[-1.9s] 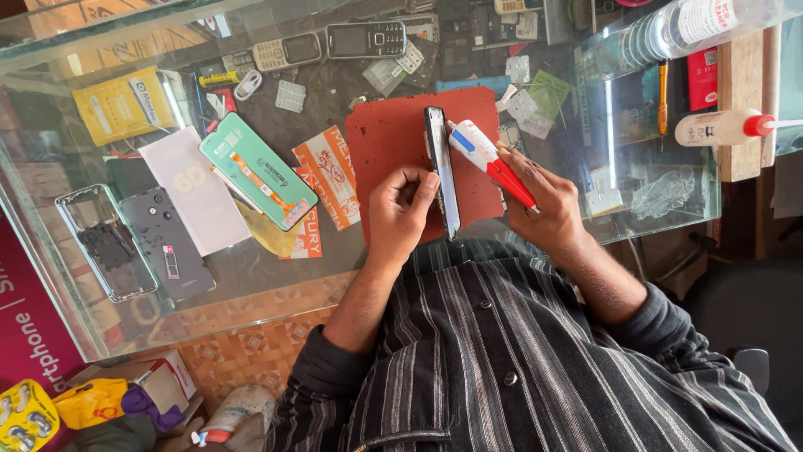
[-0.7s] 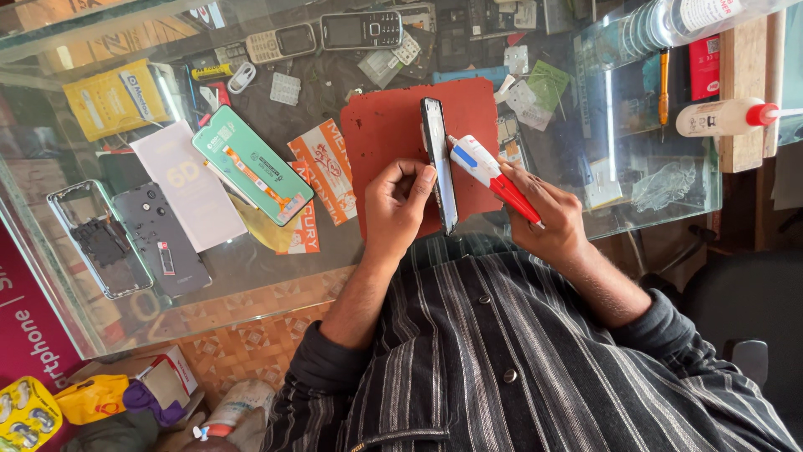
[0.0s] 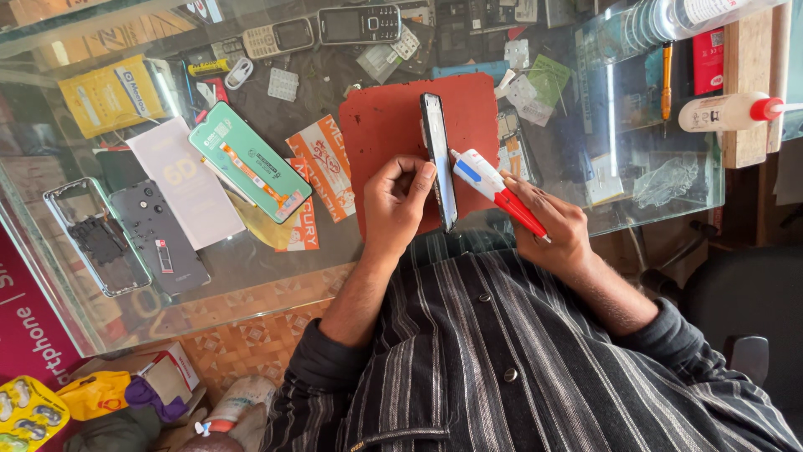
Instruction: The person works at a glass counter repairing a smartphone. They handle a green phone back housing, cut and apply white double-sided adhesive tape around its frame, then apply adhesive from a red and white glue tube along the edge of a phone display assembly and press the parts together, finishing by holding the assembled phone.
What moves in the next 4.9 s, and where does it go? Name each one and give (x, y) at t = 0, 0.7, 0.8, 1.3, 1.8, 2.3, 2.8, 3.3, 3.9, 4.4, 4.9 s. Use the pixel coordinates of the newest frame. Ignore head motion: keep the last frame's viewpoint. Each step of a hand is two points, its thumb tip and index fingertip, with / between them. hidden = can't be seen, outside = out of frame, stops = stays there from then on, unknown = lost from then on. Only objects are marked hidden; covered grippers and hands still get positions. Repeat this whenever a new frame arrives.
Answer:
silver phone midframe with black rim: (439, 161) (437, 161) (438, 162) (438, 161) (424, 149) stops
red and white glue tube: (498, 192) (503, 208) (504, 208) (507, 219) (519, 217) (498, 213) (496, 213) (499, 220) (503, 227) (506, 233) (509, 241)
left hand: (430, 168)/(429, 172) (429, 168)/(429, 174) (429, 168)/(428, 174) (430, 168)/(429, 174) (411, 155)/(411, 159) stops
right hand: (521, 208)/(514, 176) (520, 218)/(516, 192) (522, 220)/(516, 194) (526, 231)/(520, 205) (521, 231)/(527, 201) (505, 226)/(508, 195) (506, 229)/(508, 199) (513, 232)/(511, 204) (517, 237)/(514, 210) (520, 241)/(514, 214) (520, 250)/(520, 223)

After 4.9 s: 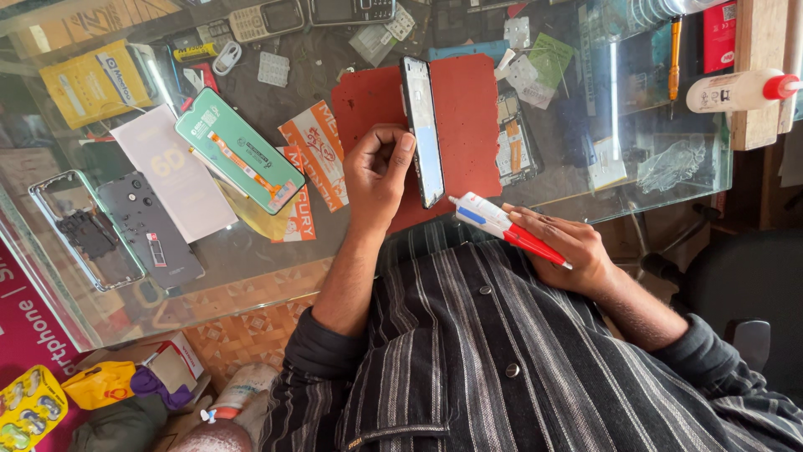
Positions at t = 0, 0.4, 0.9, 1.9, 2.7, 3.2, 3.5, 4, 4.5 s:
silver phone midframe with black rim: (422, 132) (406, 116) (407, 114) (407, 114) (407, 114) (408, 115) (413, 124) stops
red and white glue tube: (509, 229) (525, 215) (510, 212) (512, 211) (514, 208) (514, 205) (547, 180) (505, 159) (433, 190)
left hand: (409, 139)/(410, 140) (385, 137)/(390, 132) (386, 142)/(389, 133) (388, 143)/(390, 136) (388, 144)/(389, 137) (388, 143)/(390, 135) (389, 139)/(393, 136) (420, 156)/(420, 125) (477, 186)/(451, 188)
right hand: (521, 237)/(520, 210) (528, 230)/(535, 195) (512, 228)/(520, 194) (514, 226)/(524, 194) (516, 224)/(527, 191) (518, 221)/(526, 189) (547, 198)/(562, 164) (541, 182)/(544, 136) (514, 69)/(509, 57)

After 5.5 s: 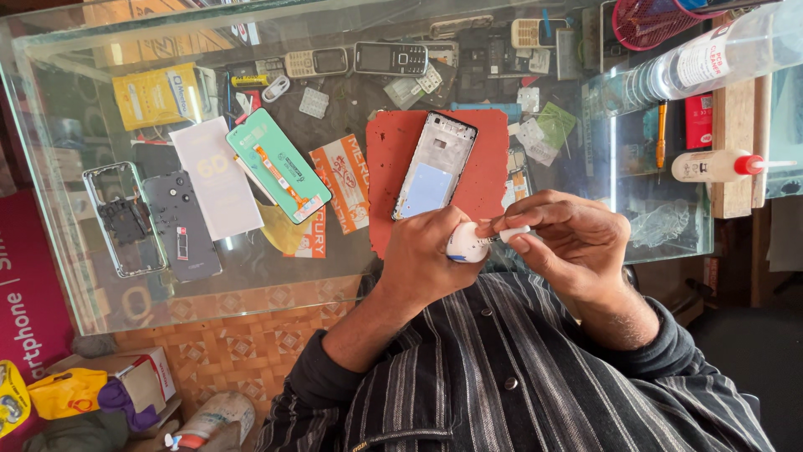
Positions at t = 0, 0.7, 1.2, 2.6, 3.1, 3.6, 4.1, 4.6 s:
silver phone midframe with black rim: (434, 168) (434, 168) (434, 168) (416, 156) (423, 144) (435, 156) (425, 170) (213, 293)
red and white glue tube: (462, 244) (447, 236) (638, 125) (630, 119) stops
small white glue cap: (514, 232) (505, 245) hidden (617, 184) stops
left hand: (487, 245)/(468, 229) (476, 242)/(469, 229) (448, 207)/(426, 182) (421, 190)/(363, 136) (363, 160)/(400, 152) (386, 174)/(403, 157) (376, 211)/(369, 153) (213, 370)/(142, 305)
right hand: (513, 233)/(508, 225) (503, 249)/(522, 251) (661, 177)/(626, 196) (524, 126)/(509, 114) (470, 172)/(473, 165) (468, 152)/(462, 156) (465, 200)/(463, 186) (321, 207)/(319, 145)

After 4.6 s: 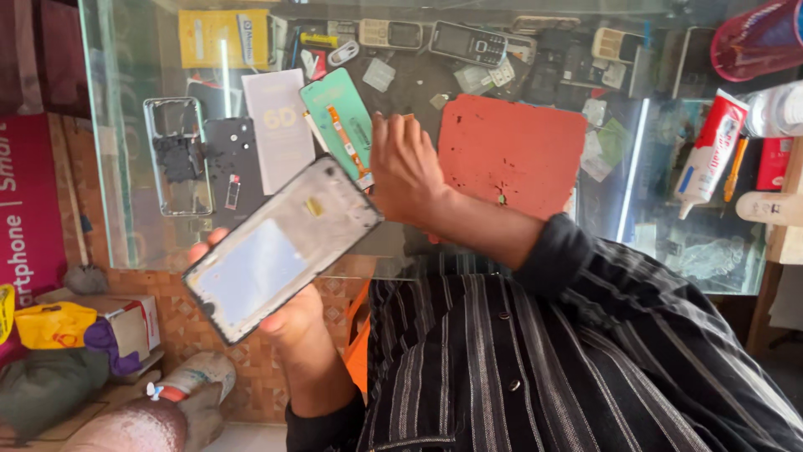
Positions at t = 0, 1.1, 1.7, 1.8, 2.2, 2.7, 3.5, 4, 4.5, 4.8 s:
silver phone midframe with black rim: (284, 249) (455, 223) (517, 226) (519, 227) (520, 231) (534, 237) (546, 246) (549, 251) (553, 261) (551, 269)
phone display panel with green backing: (341, 126) (667, 134) (742, 208) (695, 210) (642, 245) (606, 248) (597, 250) (599, 255) (606, 266) (603, 274)
left hand: (268, 326)/(200, 247) (428, 273)/(401, 171) (490, 267)/(480, 165) (490, 272)/(481, 166) (494, 285)/(485, 168) (534, 296)/(534, 174) (548, 301)/(546, 184) (550, 309)/(551, 190) (545, 319)/(555, 197) (541, 328)/(550, 209)
right hand: (373, 183)/(386, 120) (718, 163)/(648, 112) (678, 267)/(709, 146) (650, 277)/(673, 165) (624, 299)/(620, 195) (604, 301)/(589, 195) (590, 302)/(573, 184) (588, 302)/(581, 221) (589, 307)/(567, 251) (593, 315)/(568, 263)

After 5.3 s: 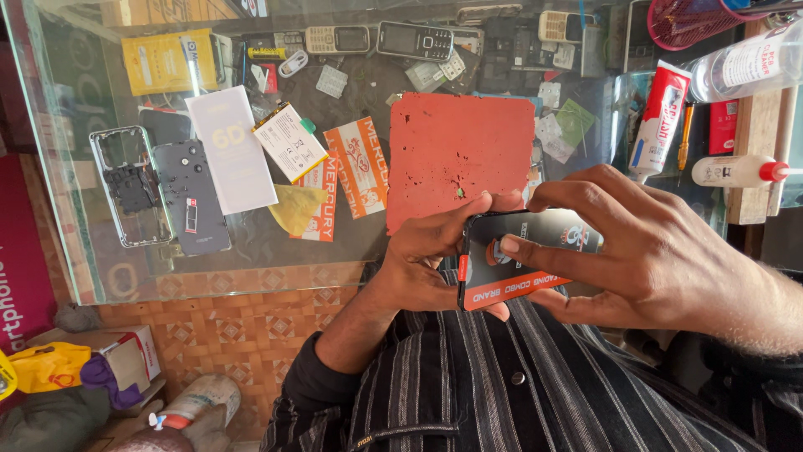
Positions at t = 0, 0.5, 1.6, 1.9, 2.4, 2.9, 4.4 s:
silver phone midframe with black rim: (499, 257) (506, 237) (493, 221) (493, 229) (484, 224) (478, 228) (503, 227)
phone display panel with green backing: (531, 256) (508, 234) (493, 218) (493, 226) (484, 222) (479, 225) (509, 224)
left hand: (498, 317)/(486, 193) (435, 235)/(464, 145) (407, 198)/(458, 142) (400, 201)/(463, 146) (402, 204)/(453, 141) (429, 227)/(443, 142) (504, 292)/(480, 177)
right hand: (544, 293)/(506, 240) (567, 313)/(519, 206) (563, 292)/(571, 229) (575, 291)/(563, 242) (552, 284)/(545, 239) (545, 308)/(523, 255) (548, 349)/(538, 238)

